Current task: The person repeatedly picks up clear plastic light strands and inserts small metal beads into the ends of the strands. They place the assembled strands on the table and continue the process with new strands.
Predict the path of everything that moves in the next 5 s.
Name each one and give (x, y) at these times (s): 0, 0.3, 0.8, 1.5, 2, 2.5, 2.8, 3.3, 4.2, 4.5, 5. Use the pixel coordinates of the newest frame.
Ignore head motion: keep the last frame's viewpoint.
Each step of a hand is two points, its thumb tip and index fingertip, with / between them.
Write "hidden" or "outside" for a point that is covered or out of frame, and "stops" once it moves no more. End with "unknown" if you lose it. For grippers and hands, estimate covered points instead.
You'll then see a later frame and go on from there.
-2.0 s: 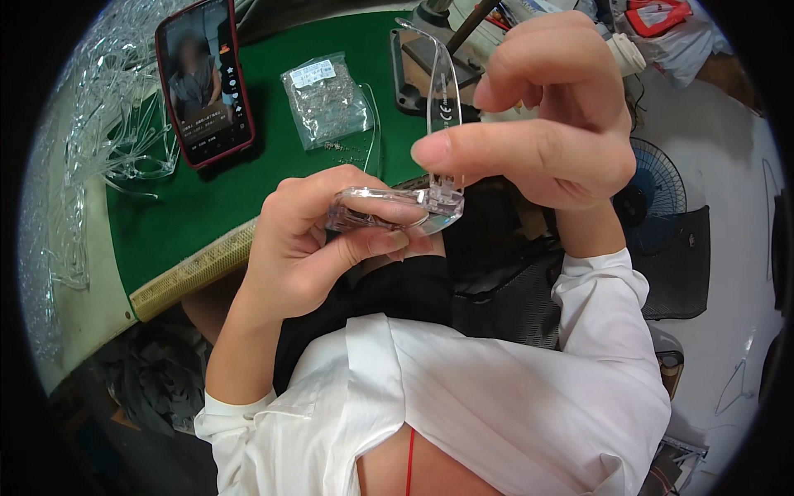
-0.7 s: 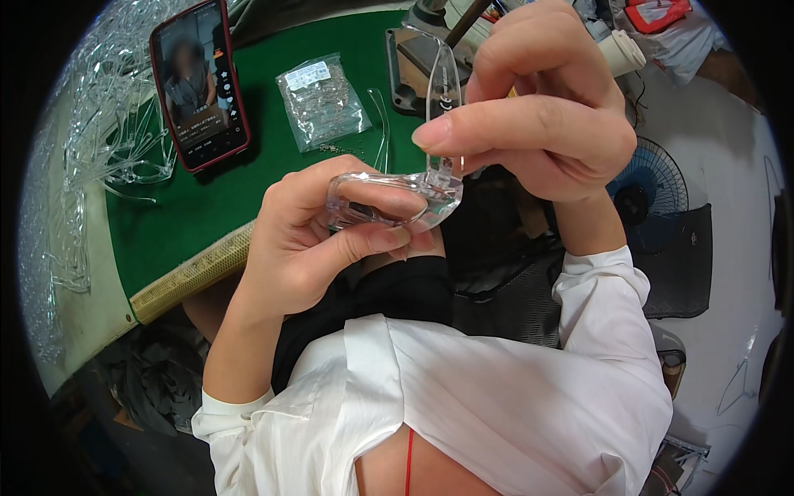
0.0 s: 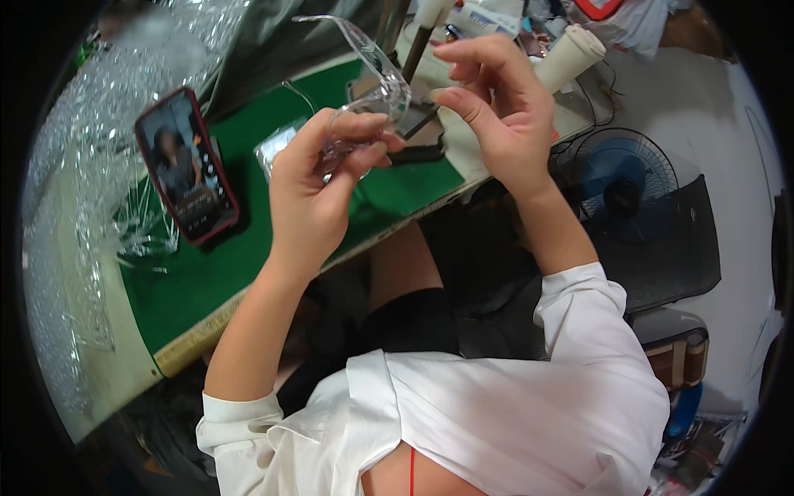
clear plastic eyeglass frame: (370, 105) (424, 38) (430, 17) (266, 183) (194, 385) (177, 366) (188, 344) (190, 335) (387, 252) stops
left hand: (378, 147)/(382, 123) (429, 73)/(432, 57) (440, 50)/(436, 39) (276, 198)/(278, 96) (136, 394)/(161, 378) (221, 375)/(184, 318) (238, 361)/(215, 316) (234, 353)/(208, 310) (370, 261)/(381, 243) stops
right hand: (435, 97)/(438, 66) (496, 83)/(499, 73) unknown

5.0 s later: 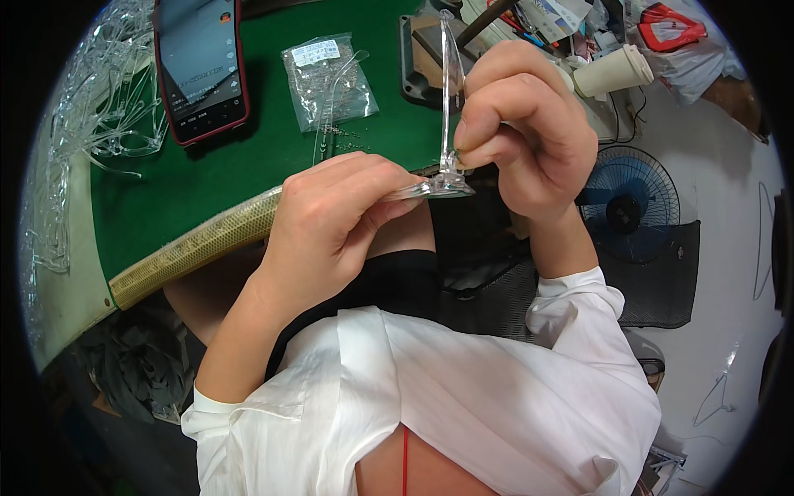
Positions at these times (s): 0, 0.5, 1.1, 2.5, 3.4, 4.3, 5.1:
clear plastic eyeglass frame: (419, 188) (422, 187) (423, 176) outside (71, 350) (64, 223) hidden
left hand: (398, 201)/(414, 188) (403, 200)/(421, 187) (401, 182)/(419, 166) (528, 21)/(523, 11) (62, 374)/(49, 357) (85, 238)/(79, 217) unknown
right hand: (447, 143)/(460, 121) (447, 139)/(464, 116) (455, 140)/(473, 107) unknown

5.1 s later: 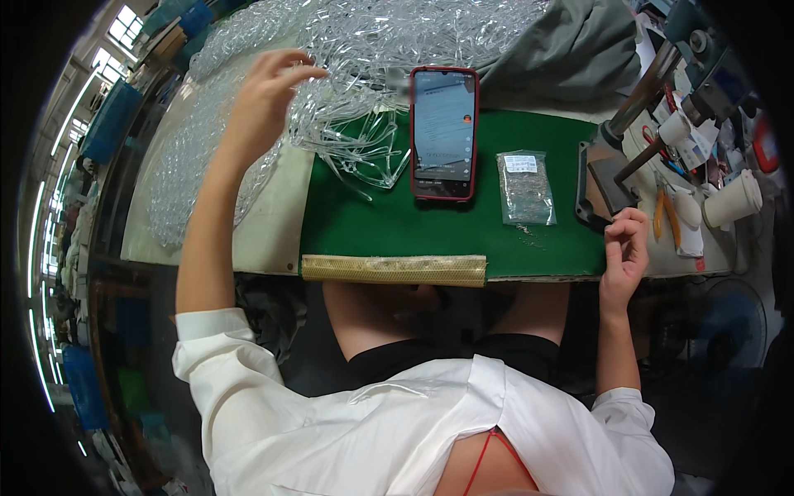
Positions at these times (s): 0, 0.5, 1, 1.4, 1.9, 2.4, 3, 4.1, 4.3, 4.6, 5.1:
clear plastic eyeglass frame: hidden hidden hidden (370, 312) (453, 287) (552, 292) (561, 295) (566, 294) (568, 291) (570, 290) (572, 285)
left hand: (298, 93)/(308, 75) (244, 42)/(259, 33) unknown
right hand: (610, 236)/(611, 232) (586, 242)/(584, 232) (562, 258)/(548, 240) (554, 257)/(556, 253) (547, 251)/(553, 250) (599, 280)/(599, 259) (590, 286)/(603, 267) (599, 278)/(606, 261) (604, 278)/(608, 264) (609, 276)/(609, 259) (605, 270)/(612, 260)

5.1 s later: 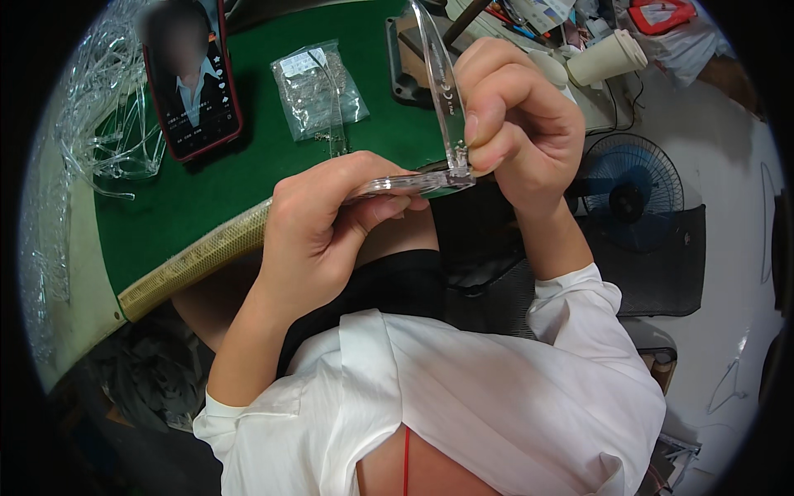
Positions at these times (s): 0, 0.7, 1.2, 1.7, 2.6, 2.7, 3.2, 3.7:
clear plastic eyeglass frame: (413, 184) outside outside outside (136, 321) (142, 298) (254, 312) (243, 288)
left hand: (397, 195)/(404, 184) (484, 15)/(489, 9) (500, 2)/outside (509, 2)/outside (96, 328)/(84, 245) (115, 333)/(99, 232) (267, 353)/(180, 175) (244, 316)/(187, 171)
right hand: (456, 145)/(463, 126) (570, 16)/(542, 16) unknown

